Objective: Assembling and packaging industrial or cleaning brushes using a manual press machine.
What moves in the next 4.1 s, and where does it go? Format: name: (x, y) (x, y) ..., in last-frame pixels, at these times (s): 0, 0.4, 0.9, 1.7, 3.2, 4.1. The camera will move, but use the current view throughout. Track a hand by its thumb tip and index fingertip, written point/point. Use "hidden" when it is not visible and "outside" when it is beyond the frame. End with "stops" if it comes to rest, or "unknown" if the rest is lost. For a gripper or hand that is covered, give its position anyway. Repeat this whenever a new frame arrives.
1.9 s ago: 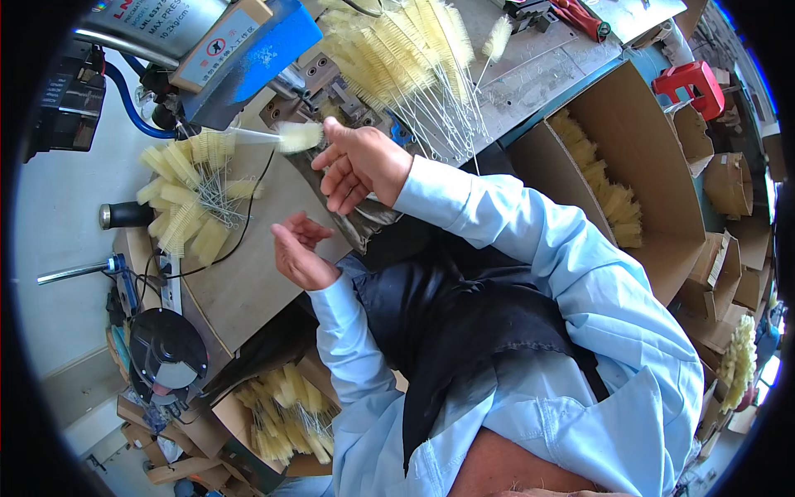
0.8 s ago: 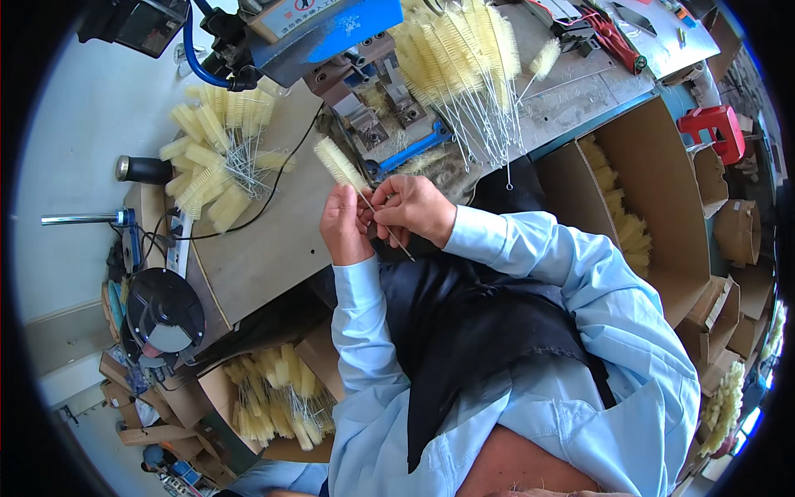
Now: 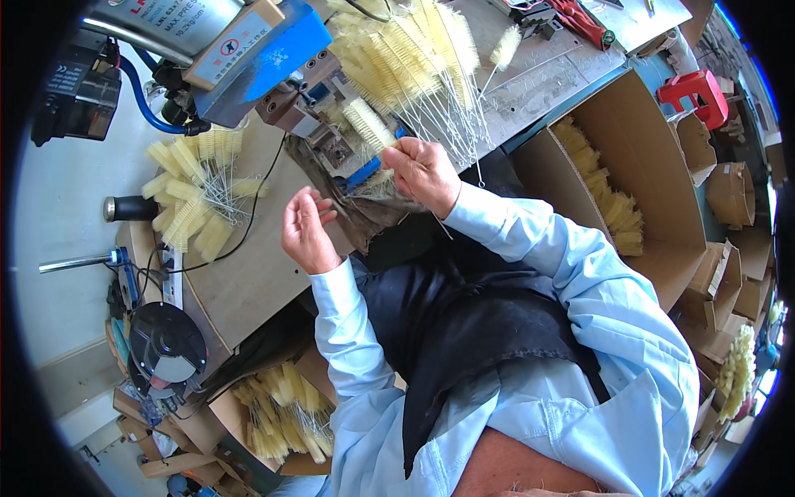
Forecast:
large bundle of yellow bottle brushes: (410, 62) (410, 62) (410, 62) (410, 62) (417, 45) (472, 73)
left hand: (304, 195)/(308, 188) (305, 202)/(306, 196) (307, 203)/(306, 197) (307, 205)/(305, 197) (493, 115)/(467, 87) (478, 98)/(481, 93)
right hand: (385, 153)/(387, 172) (383, 151)/(386, 169) (388, 141)/(388, 163) (399, 148)/(400, 174) (430, 93)/(461, 63) (507, 141)/(515, 101)

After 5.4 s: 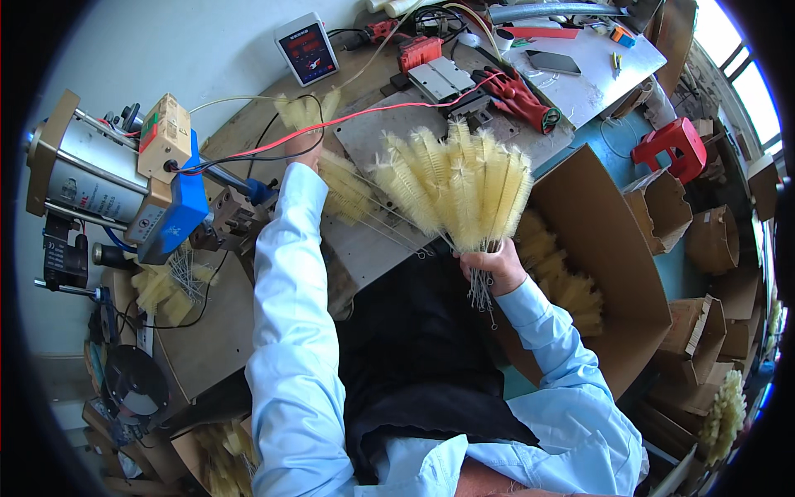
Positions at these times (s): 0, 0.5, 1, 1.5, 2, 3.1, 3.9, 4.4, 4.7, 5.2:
large bundle of yellow bottle brushes: (462, 196) (408, 196) (390, 197) (423, 190) (401, 205) (426, 245) (444, 231) (437, 230) (455, 230) (427, 285)
small bunch of yellow bottle brushes: (306, 116) (320, 113) (293, 110) (300, 131) hidden hidden hidden hidden hidden hidden
left hand: (337, 131)/(337, 132) (337, 135)/(335, 141) (328, 118)/(328, 119) (320, 162)/(329, 169) (394, 232)/(392, 221) (428, 314)/(412, 312) (359, 193)/(356, 181) (361, 173)/(375, 157) (413, 165)/(437, 171) unknown
right hand: (468, 258)/(463, 239) (442, 249)/(455, 210) (429, 242)/(443, 216) (444, 234)/(464, 209) (424, 251)/(442, 226) (433, 311)/(426, 261) (454, 299)/(435, 274) (442, 292)/(440, 248) (440, 300)/(426, 266) (416, 348)/(411, 301)

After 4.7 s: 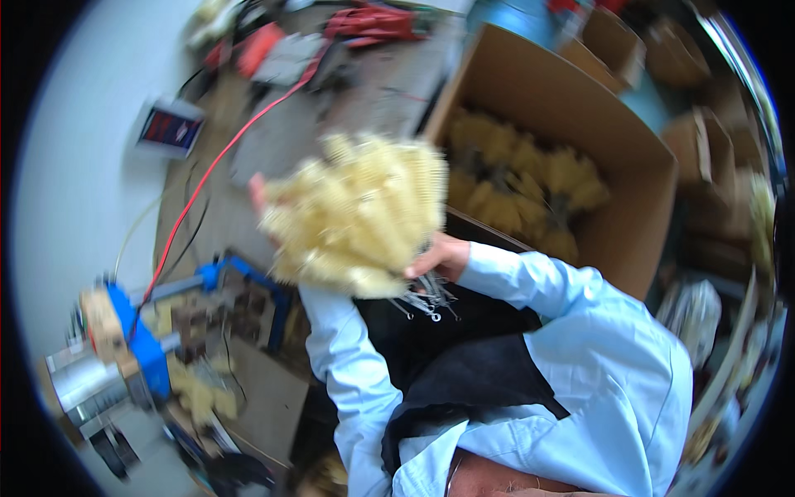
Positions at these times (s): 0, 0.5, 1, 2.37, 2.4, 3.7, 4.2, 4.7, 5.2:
large bundle of yellow bottle brushes: (358, 221) (358, 279) (358, 304) (369, 320) (371, 292) (501, 164) (512, 153) (510, 162) (503, 156)
right hand: (407, 278)/(380, 249) (417, 330)/(388, 288) (431, 341)/(398, 312) (472, 362)/(448, 343) (473, 349)/(447, 325) (489, 187)/(508, 188) (503, 181)/(522, 174) (518, 150)/(519, 141) (516, 148)/(511, 138)

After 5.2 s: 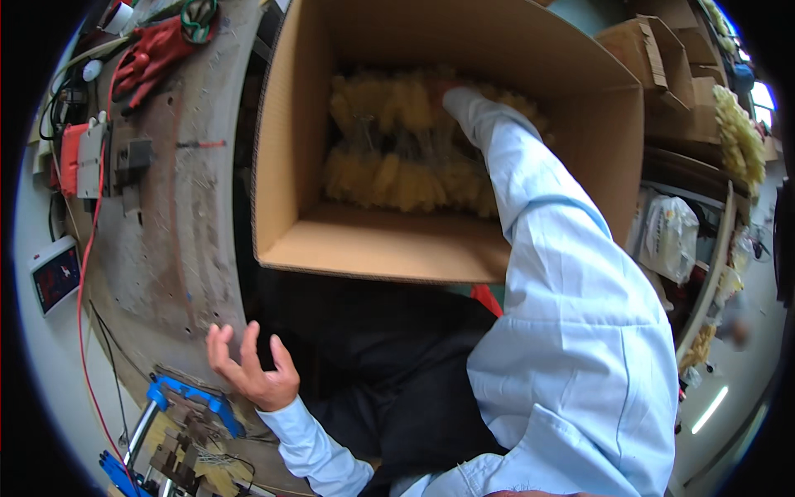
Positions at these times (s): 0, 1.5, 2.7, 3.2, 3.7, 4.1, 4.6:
large bundle of yellow bottle brushes: (420, 109) (398, 137) hidden hidden hidden hidden hidden
bundle of yellow bottle brushes: hidden hidden (173, 452) (161, 452) outside (215, 477) (211, 450)
left hand: (271, 337)/(255, 326) (307, 371)/(301, 369) (176, 435)/(170, 452) (168, 448)/(163, 452) outside (228, 480)/(218, 489) (164, 439)/(166, 438)
right hand: (433, 96)/(425, 86) (457, 95)/(454, 88) (267, 450)/(264, 447) (269, 452)/(266, 448) (265, 456)/(256, 449) (257, 466)/(242, 464) (246, 455)/(239, 444)

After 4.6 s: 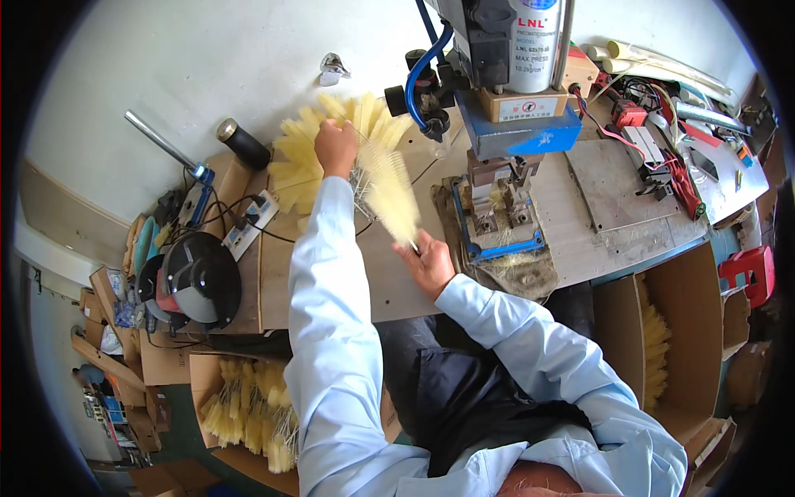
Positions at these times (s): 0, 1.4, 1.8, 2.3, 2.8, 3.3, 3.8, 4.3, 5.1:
bundle of yellow bottle brushes: (390, 196) (385, 187) (403, 182) (415, 175) (342, 206) (314, 202) (350, 194) (366, 176) (392, 178)
handful of yellow bottle brushes: hidden (301, 153) (261, 126) (249, 190) (306, 233) hidden hidden hidden hidden
left hand: (349, 125)/(339, 128) (327, 145)/(303, 149) (294, 142)/(281, 132) (288, 191)/(278, 186) (351, 242)/(349, 235) (344, 236)/(339, 226) (363, 228)/(365, 211) (327, 208)/(325, 194) (341, 234)/(346, 224)
right hand: (395, 247)/(404, 239) (403, 235)/(415, 244) (408, 228)/(417, 240) (409, 222)/(409, 230) (346, 242)/(352, 247) (334, 231)/(330, 224) (366, 249)/(358, 229) (383, 236)/(379, 229) (389, 228)/(383, 211)

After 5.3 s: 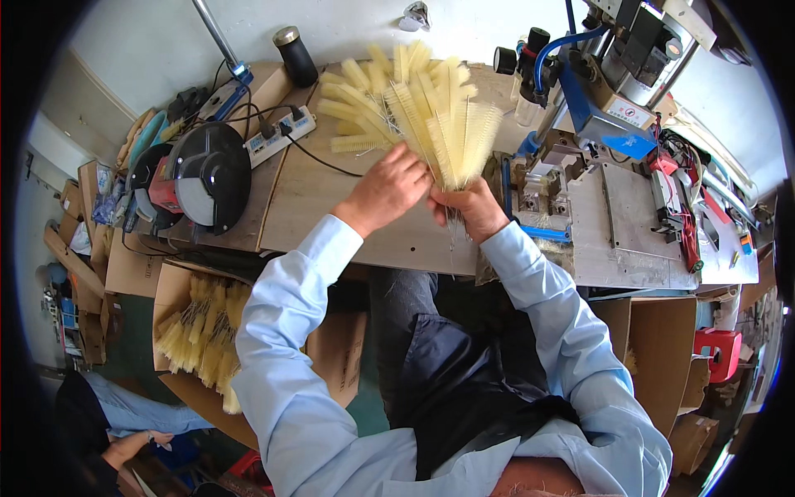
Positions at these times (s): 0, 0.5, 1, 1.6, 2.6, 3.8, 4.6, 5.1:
bundle of yellow bottle brushes: (450, 143) (471, 164) (471, 167) (457, 165) (460, 163) (475, 166) stops
handful of yellow bottle brushes: hidden hidden (346, 99) (347, 92) (335, 91) (370, 99) (344, 88) (364, 96)
left hand: (419, 185)/(429, 174) (400, 104)/(400, 101) (381, 112)/(377, 120) (383, 102)/(338, 89) (361, 88)/(359, 97) (405, 128)/(401, 117) (367, 112)/(354, 109) (373, 127)/(356, 131)
right hand: (439, 189)/(433, 179) (458, 221)/(450, 202) (462, 201)/(452, 206) (451, 211)/(446, 213) (451, 212)/(448, 211) (465, 213)/(452, 201) (461, 213)/(451, 206) (458, 213)/(449, 206)

